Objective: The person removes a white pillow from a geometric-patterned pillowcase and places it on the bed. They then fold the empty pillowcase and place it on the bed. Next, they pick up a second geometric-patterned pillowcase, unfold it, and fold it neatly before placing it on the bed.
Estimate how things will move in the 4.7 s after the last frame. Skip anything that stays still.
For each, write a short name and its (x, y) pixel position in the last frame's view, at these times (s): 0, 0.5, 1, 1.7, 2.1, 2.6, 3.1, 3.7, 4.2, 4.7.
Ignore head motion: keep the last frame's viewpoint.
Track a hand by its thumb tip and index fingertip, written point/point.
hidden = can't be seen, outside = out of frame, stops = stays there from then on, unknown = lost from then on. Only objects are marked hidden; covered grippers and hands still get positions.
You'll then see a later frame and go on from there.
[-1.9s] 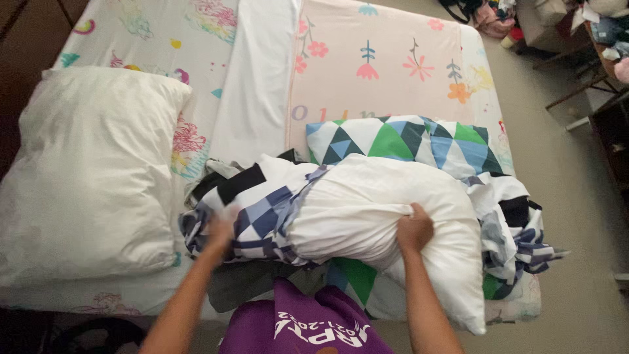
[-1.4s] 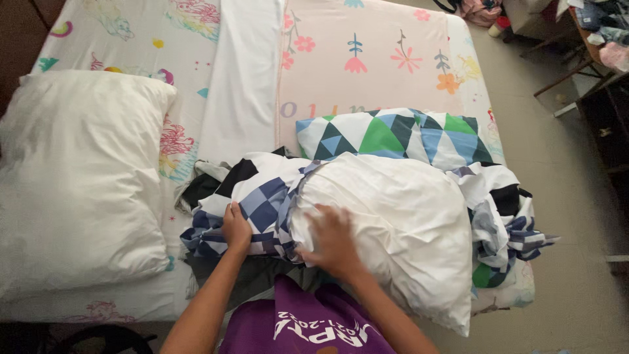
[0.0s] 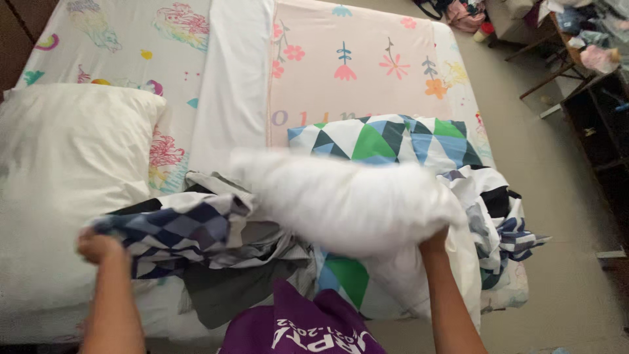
cream-white pillow: (374, 216) (373, 213) (365, 220) (340, 216) (310, 175) (185, 171) (93, 154) (79, 187) (70, 189) (70, 189)
navy and white checkered pillowcase: (177, 231) (236, 243) (246, 249) (248, 280) (248, 280) (248, 280) (248, 280) (219, 252) (230, 264) (346, 292)
left hand: (66, 241)/(80, 239) (290, 248)/(289, 251) (317, 255)/(305, 247) (344, 243)/(331, 242) (281, 218)/(264, 219) (90, 194)/(82, 191) outside (81, 196)/(41, 178) (221, 247)/(212, 224) (301, 254)/(311, 254)
right hand: (418, 197)/(419, 186) (353, 186)/(359, 179) (335, 216)/(339, 192) (361, 205)/(362, 197) (321, 170)/(316, 160) (150, 164)/(155, 158) (56, 176)/(81, 148) (256, 248)/(250, 218) (275, 238)/(272, 237) (368, 254)/(356, 251)

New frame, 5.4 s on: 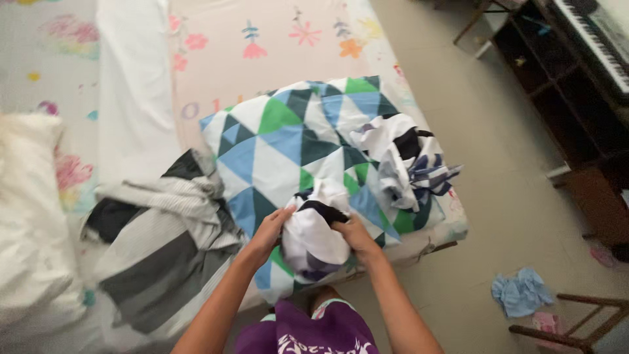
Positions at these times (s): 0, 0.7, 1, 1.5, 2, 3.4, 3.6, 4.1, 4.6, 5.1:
navy and white checkered pillowcase: (316, 236) (415, 159) (413, 162) (465, 140) (495, 141) (427, 170) stops
navy and white checkered pillowcase: (405, 159) (405, 159) (405, 159) (441, 127) (501, 128) (412, 138) stops
green and blue triangle pillowcase: (354, 123) (354, 123) (354, 123) (354, 123) (377, 132) (377, 150) (379, 141) (424, 108) (406, 86) (304, 161)
left hand: (290, 207)/(297, 209) (358, 174)/(356, 173) (369, 170)/(367, 170) (383, 166)/(377, 157) (386, 153)/(387, 143) (347, 155)/(350, 146) (363, 149)/(365, 142) (423, 106)/(424, 107) (405, 98)/(404, 100) (261, 197)/(276, 190)
right hand: (330, 223)/(328, 216) (433, 165)/(439, 176) (423, 164)/(423, 175) (472, 143)/(477, 144) (497, 151)/(507, 156) (435, 150)/(421, 158) (418, 153)/(415, 142) (480, 122)/(467, 117) (475, 109)/(462, 96) (339, 227)/(327, 219)

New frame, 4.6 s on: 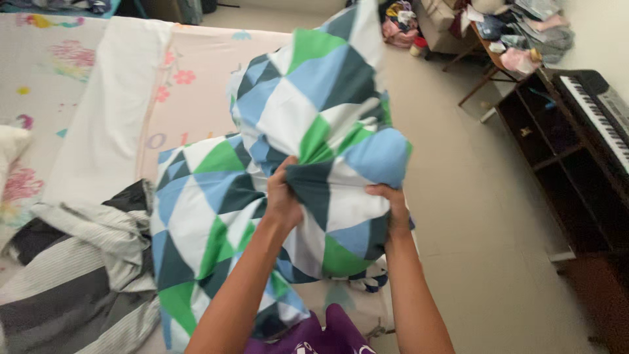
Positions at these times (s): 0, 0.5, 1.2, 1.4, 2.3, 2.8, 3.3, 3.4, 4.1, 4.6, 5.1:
green and blue triangle pillowcase: (319, 152) (210, 217) (177, 243) (172, 247) (204, 225) (206, 208) (205, 204) (197, 201) (148, 146) (144, 179) (150, 178)
left hand: (296, 168)/(291, 171) (170, 243)/(193, 238) (147, 252)/(143, 258) (142, 254)/(144, 259) (197, 297)/(208, 293) (127, 222)/(129, 221) (130, 224)/(127, 239) (129, 224)/(126, 238) (139, 242)/(163, 242) (198, 239)/(216, 242) (118, 237)/(136, 235)
right hand: (371, 190)/(367, 173) (225, 295)/(213, 284) (257, 281)/(274, 273) (270, 293)/(266, 301) (325, 204)/(334, 199) (281, 262)/(274, 277) (297, 240)/(289, 241) (294, 225)/(286, 223) (260, 135)/(256, 133) (252, 234)/(251, 239) (269, 198)/(268, 205)

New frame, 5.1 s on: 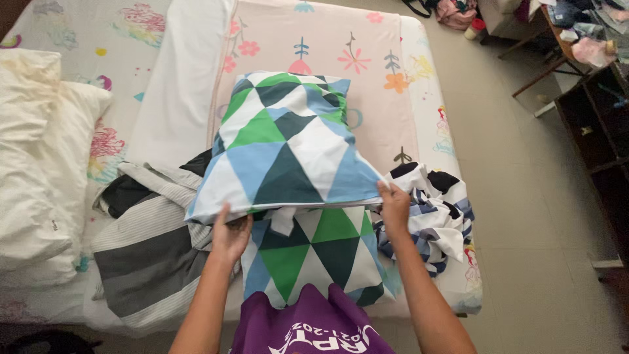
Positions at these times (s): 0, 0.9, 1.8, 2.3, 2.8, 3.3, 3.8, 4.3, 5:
green and blue triangle pillowcase: (285, 152) (303, 151) (298, 152) (304, 152) (301, 156) (280, 137) (257, 107) (272, 126) (275, 131)
bright white pillow: hidden hidden (317, 216) (291, 221) (300, 239) (327, 217) (291, 207) (325, 202) (321, 204)
left hand: (226, 204)/(238, 204) (287, 191)/(287, 186) (274, 198)/(278, 200) (233, 180)/(243, 177) (315, 219)/(306, 208) (333, 164)/(338, 162) (243, 139)/(236, 142) (260, 209)/(263, 183) (275, 216)/(250, 208)
right hand: (379, 181)/(373, 188) (334, 204)/(321, 205) (332, 194)/(320, 191) (338, 227)/(339, 226) (335, 230)/(331, 230) (321, 244)/(320, 230) (314, 244)/(313, 222) (338, 232)/(337, 217) (320, 224)/(312, 223)

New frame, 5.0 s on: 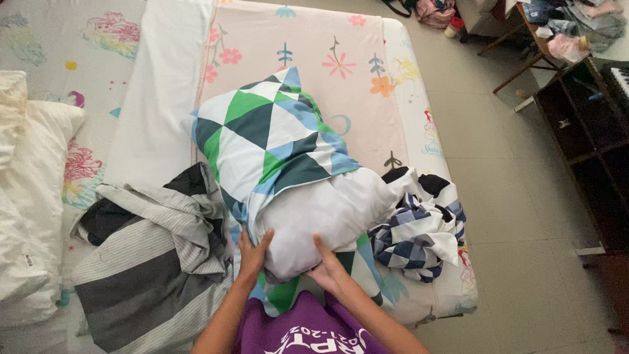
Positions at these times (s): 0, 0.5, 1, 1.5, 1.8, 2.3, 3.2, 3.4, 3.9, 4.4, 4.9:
green and blue triangle pillowcase: (265, 143) (268, 142) (240, 130) (235, 175) (236, 178) (235, 173) (198, 199) (198, 206) (203, 190) (197, 262) (222, 253)
bright white pillow: (316, 216) (313, 218) (298, 220) (314, 244) (312, 249) (322, 244) (315, 242) (325, 243) (322, 256) (303, 233) (309, 215)
left hand: (269, 231)/(243, 224) (242, 222)/(236, 213) (148, 164)/(152, 158) (226, 267)/(220, 267) (229, 251)/(213, 226) (325, 191)/(326, 170) (227, 186)/(225, 187) (259, 200)/(235, 195) (228, 175)/(229, 168) (151, 180)/(146, 186) (180, 230)/(161, 235)
right hand: (317, 237)/(308, 235) (318, 239)/(303, 234) (360, 258)/(351, 245) (384, 254)/(385, 248) (341, 211)/(362, 194) (332, 212)/(329, 212) (313, 217)/(317, 205) (268, 242)/(279, 189) (283, 283)/(287, 251) (366, 258)/(365, 239) (348, 201)/(361, 183)

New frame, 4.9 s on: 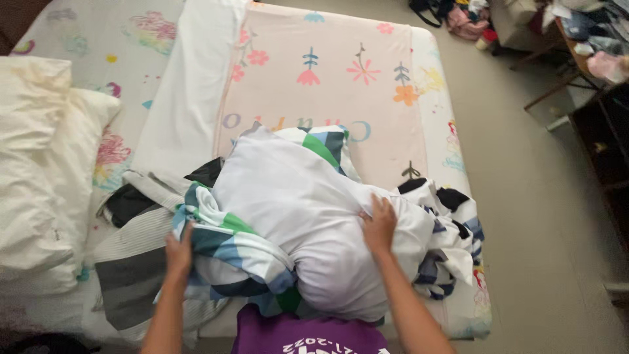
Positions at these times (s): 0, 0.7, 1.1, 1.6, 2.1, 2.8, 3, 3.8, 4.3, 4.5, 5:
green and blue triangle pillowcase: (231, 251) (202, 266) (202, 282) (254, 274) (254, 292) (182, 319) (182, 319) (237, 264) (229, 278) (231, 271) (363, 245)
bright white pillow: (319, 221) (318, 228) (306, 215) (335, 205) (339, 207) (210, 197) (177, 199) (134, 181) (113, 184) stops
left hand: (195, 225)/(176, 228) (232, 278)/(225, 259) (191, 298)/(180, 279) (237, 301)/(221, 285) (262, 286)/(244, 275) (127, 228)/(128, 203) (84, 223)/(92, 203) (110, 241)/(96, 213) (150, 245)/(141, 220) (208, 261)/(208, 230) (322, 242)/(315, 239)
right hand: (360, 211)/(374, 193) (301, 251)/(303, 230) (365, 218)/(363, 196) (350, 252)/(373, 214) (373, 228)/(387, 218) (171, 207)/(187, 184) (101, 208)/(122, 188) (210, 271)/(210, 245) (272, 269)/(277, 259) (267, 247)/(266, 248) (433, 218)/(435, 199)

